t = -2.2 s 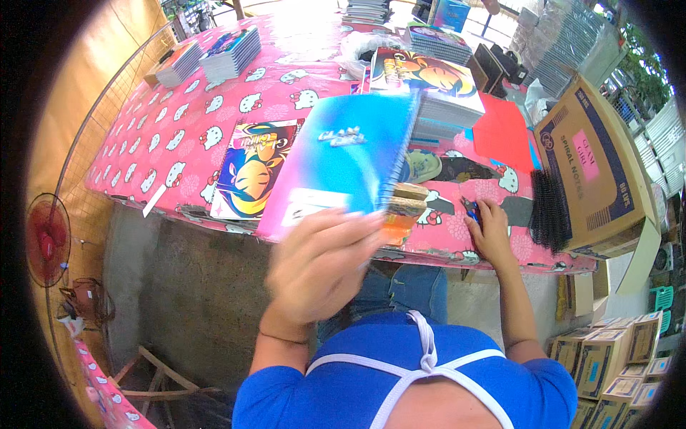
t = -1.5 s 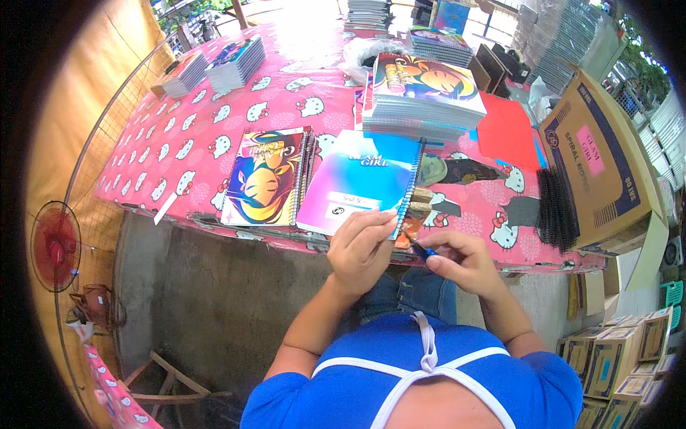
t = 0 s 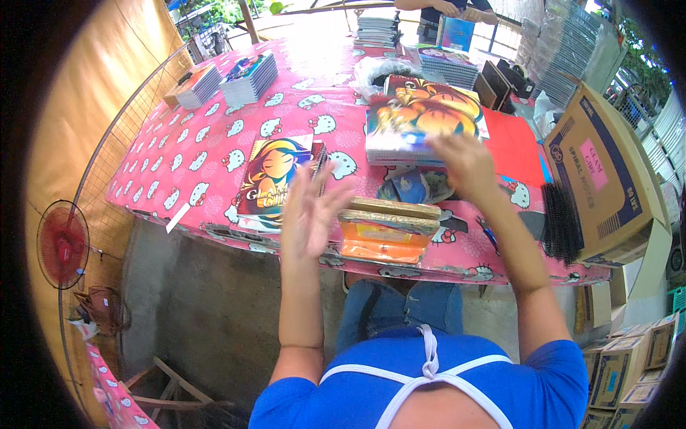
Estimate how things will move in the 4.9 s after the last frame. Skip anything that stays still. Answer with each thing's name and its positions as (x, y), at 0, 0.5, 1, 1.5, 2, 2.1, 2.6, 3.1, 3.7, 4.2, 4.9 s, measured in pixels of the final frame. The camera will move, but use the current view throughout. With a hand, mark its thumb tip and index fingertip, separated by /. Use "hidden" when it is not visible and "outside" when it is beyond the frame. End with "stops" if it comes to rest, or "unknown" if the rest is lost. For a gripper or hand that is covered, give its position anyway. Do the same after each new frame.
Glam Girl notebook: (420, 120) (426, 191) (410, 204) (400, 215) (416, 204) (411, 204) (413, 205) (402, 210) (397, 212) (399, 211) (390, 216)
worn blue slipper: (416, 188) (416, 188) (416, 188) (416, 188) (416, 188) (416, 188) (416, 188) (416, 188) (521, 174) (515, 183) (464, 160)
black spiral coil: hidden hidden hidden hidden hidden hidden (485, 219) (474, 220) (482, 226) (485, 221) (456, 208)
left hand: (309, 174)/(316, 169) (370, 186)/(359, 153) (364, 198)/(332, 162) (328, 186)/(304, 168) (449, 221)/(445, 181) (449, 221)/(447, 186) (446, 220)/(445, 209) (434, 221)/(427, 209) (440, 223)/(426, 211) (432, 218)/(418, 195) (384, 206)/(361, 188)
right hand: (443, 161)/(429, 144) (459, 219)/(461, 206) (444, 238)/(444, 227) (499, 208)/(508, 193) (552, 189)/(551, 188) (534, 190)/(534, 186) (473, 223)/(473, 210) (462, 221)/(461, 207) (476, 195)/(473, 172) (471, 197)/(469, 165) (431, 191)/(428, 162)

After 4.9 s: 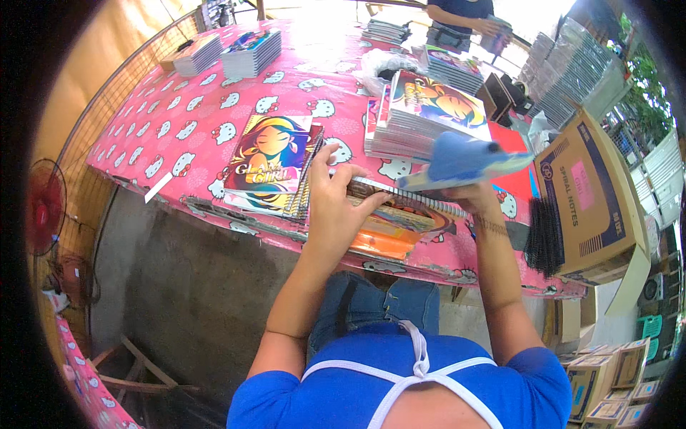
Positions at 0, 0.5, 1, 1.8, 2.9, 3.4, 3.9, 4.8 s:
Glam Girl notebook: (393, 207) (390, 202) (390, 204) (385, 192) (270, 158) stops
Glam Girl notebook: (439, 105) (439, 105) (439, 105) (439, 105) (439, 105) (393, 161) (381, 203) (386, 196)
blue-handled pliers: (496, 236) (496, 236) (496, 236) (438, 260) (489, 239) stops
worn blue slipper: (465, 163) (424, 151) (406, 179) (428, 186) stops
black spiral coil: (450, 209) (419, 195) (401, 194) (423, 210) (303, 165) stops
left hand: (381, 197)/(361, 176) (356, 184)/(331, 154) (357, 184)/(351, 168) (403, 244)/(406, 235) (299, 152)/(285, 129) (359, 147)/(360, 132) (352, 181)/(304, 139) (443, 219)/(444, 175)
right hand: (427, 188)/(427, 160) (408, 174)/(402, 145) (432, 199)/(433, 181) (433, 277)/(440, 248) (458, 143)/(471, 126) (433, 200)/(438, 179) (419, 243)/(427, 219) (528, 199)/(531, 192)

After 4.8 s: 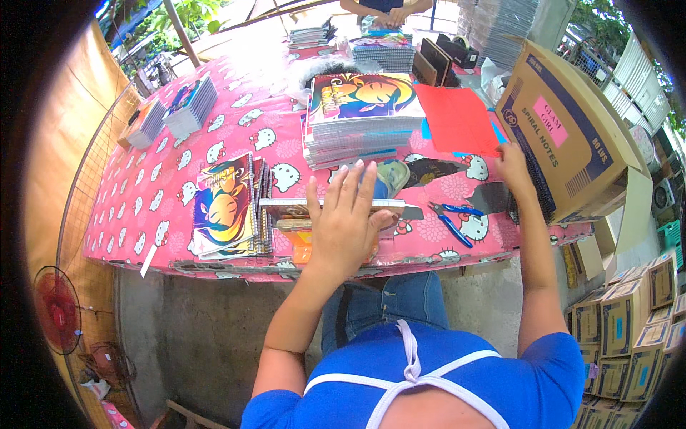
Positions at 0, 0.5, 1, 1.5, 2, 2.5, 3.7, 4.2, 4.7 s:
Glam Girl notebook: (332, 208) (330, 211) (330, 215) (333, 213) (336, 211) (350, 214) (332, 209) (312, 204) (313, 210)
blue-handled pliers: (451, 218) (451, 218) (451, 218) (451, 218) (451, 218) (451, 218) (451, 218) (436, 224) (377, 256)
worn blue slipper: (384, 179) (384, 179) (384, 179) (371, 172) (396, 170) (379, 152) (370, 178) stops
black spiral coil: hidden (434, 201) (421, 207) (431, 212) (427, 205) (386, 201) (298, 206) (349, 206) (350, 210)
left hand: (390, 214)/(374, 170) (384, 215)/(375, 201) (384, 218)/(371, 206) (381, 219)/(363, 203) (374, 219)/(350, 183) (331, 212)/(304, 199) (284, 206)/(265, 197) (350, 249)/(345, 237) (345, 250)/(344, 242)
right hand: (496, 153)/(496, 146) (427, 208)/(424, 192) (406, 209)/(408, 197) (397, 189)/(400, 169) (410, 179)/(406, 151) (385, 180)/(371, 156) (391, 204)/(394, 176) (437, 235)/(444, 214) (386, 269)/(388, 239)

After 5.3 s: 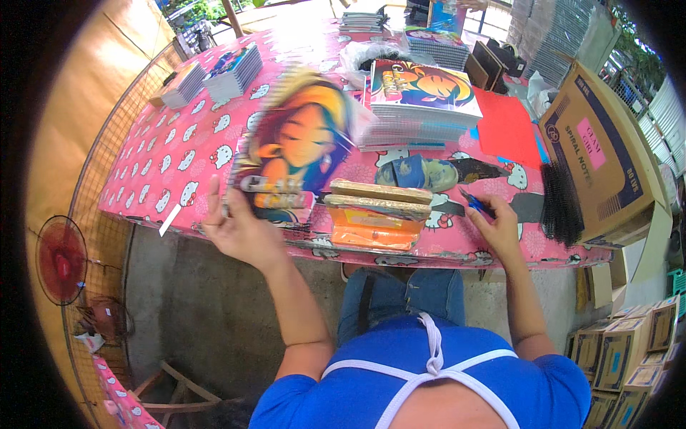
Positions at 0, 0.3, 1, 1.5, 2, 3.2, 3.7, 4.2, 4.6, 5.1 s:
Glam Girl notebook: (297, 145) (263, 174) stops
Glam Girl notebook: (423, 86) (423, 86) (403, 167) (387, 198) (391, 189) (388, 193) (388, 195) (385, 191) (386, 201) (380, 199)
blue-handled pliers: (478, 205) (485, 217) (485, 217) (485, 217) (485, 217) (485, 217) (485, 217) (485, 217) (485, 217) hidden
worn blue slipper: (416, 174) (416, 174) (416, 174) (416, 174) (416, 174) (416, 174) (417, 163) (447, 165) (434, 159) (384, 152)
black spiral coil: (249, 134) (229, 170) hidden hidden hidden hidden hidden hidden hidden hidden
black spiral coil: hidden hidden hidden hidden hidden (475, 201) (477, 204) (469, 196) (448, 195) (414, 184)
left hand: (230, 190)/(225, 207) (224, 201)/(211, 205) (344, 154)/(346, 131) (369, 210)/(326, 169) (433, 198)/(416, 150) (431, 202)/(420, 191) (435, 204)/(417, 182) (430, 202)/(414, 181) (395, 198)/(371, 181) (360, 183)/(328, 162)
right hand: (466, 218)/(474, 201) (466, 165)/(476, 141) (458, 189)/(473, 154) (422, 244)/(446, 201) (543, 171)/(545, 172) (462, 201)/(461, 187) (440, 185)/(442, 163) (461, 175)/(459, 154) (438, 180)/(430, 149) (408, 167)/(394, 138)

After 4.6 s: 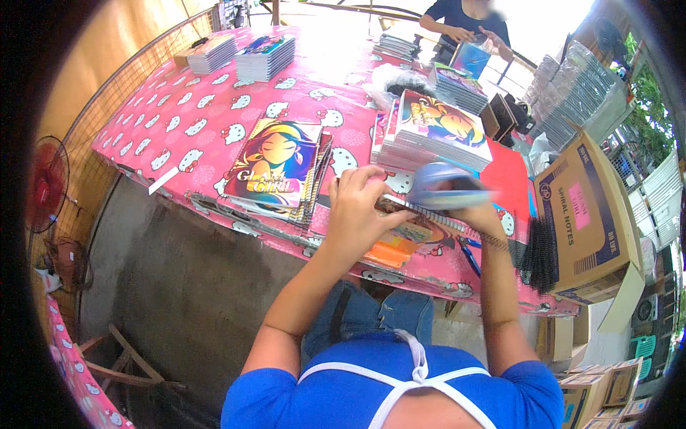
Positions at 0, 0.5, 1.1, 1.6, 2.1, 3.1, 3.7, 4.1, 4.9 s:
Glam Girl notebook: (399, 214) (395, 211) (398, 209) (379, 188) (381, 198) (275, 164) stops
Glam Girl notebook: (443, 122) (443, 122) (443, 122) (443, 122) (443, 122) (443, 122) (441, 125) (451, 117) (410, 211)
blue-handled pliers: (468, 251) hidden hidden (469, 251) (434, 264) (467, 256) stops
worn blue slipper: (448, 188) (408, 171) (403, 180) (419, 198) stops
black spiral coil: (452, 223) (423, 207) (407, 200) (429, 191) (422, 214) (304, 173) (312, 168) stops
left hand: (403, 216)/(386, 194) (374, 193)/(348, 166) (349, 183)/(342, 167) (390, 252)/(398, 243) (401, 246)/(404, 239) (301, 120)/(292, 102) (392, 187)/(385, 164) (412, 191)/(401, 163) (385, 210)/(343, 168)
right hand: (443, 208)/(442, 179) (417, 191)/(411, 161) (416, 198)/(423, 181) (461, 263)/(475, 245) (424, 277)/(430, 253) (486, 143)/(487, 153) (474, 142)/(478, 152) (494, 143)/(505, 141) (416, 252)/(442, 217)

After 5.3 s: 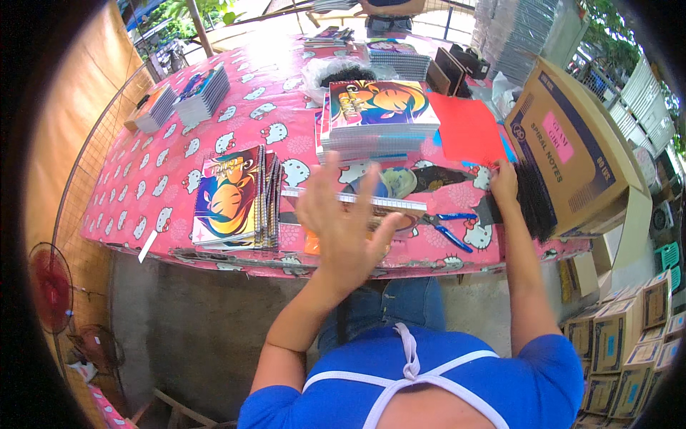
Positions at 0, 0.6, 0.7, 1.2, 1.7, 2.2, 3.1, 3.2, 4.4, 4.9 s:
Glam Girl notebook: (356, 206) (351, 206) (351, 206) (350, 213) (351, 208) (359, 213) (356, 206) (357, 207) (355, 211) (330, 217)
worn blue slipper: (386, 182) (386, 182) (386, 182) (386, 182) (446, 186) (408, 178) (354, 153) (334, 161) (356, 179) (393, 188)
black spiral coil: hidden (445, 209) (445, 209) (444, 217) (445, 217) (428, 215) (383, 196) (386, 195) (345, 207) (373, 224)
left hand: (392, 216)/(357, 164) (405, 213)/(397, 201) (405, 214)/(397, 202) (403, 221)/(389, 209) (404, 219)/(384, 206) (369, 212)/(347, 196) (317, 197)/(289, 176) (316, 195)/(287, 175) (309, 190)/(304, 181) (371, 253)/(368, 243)
right hand: (490, 171)/(494, 161) (431, 213)/(426, 198) (429, 212)/(424, 198) (409, 192)/(407, 178) (433, 196)/(431, 164) (418, 193)/(414, 164) (369, 180)/(355, 150) (367, 178)/(353, 150) (395, 189)/(398, 170) (444, 234)/(453, 210)

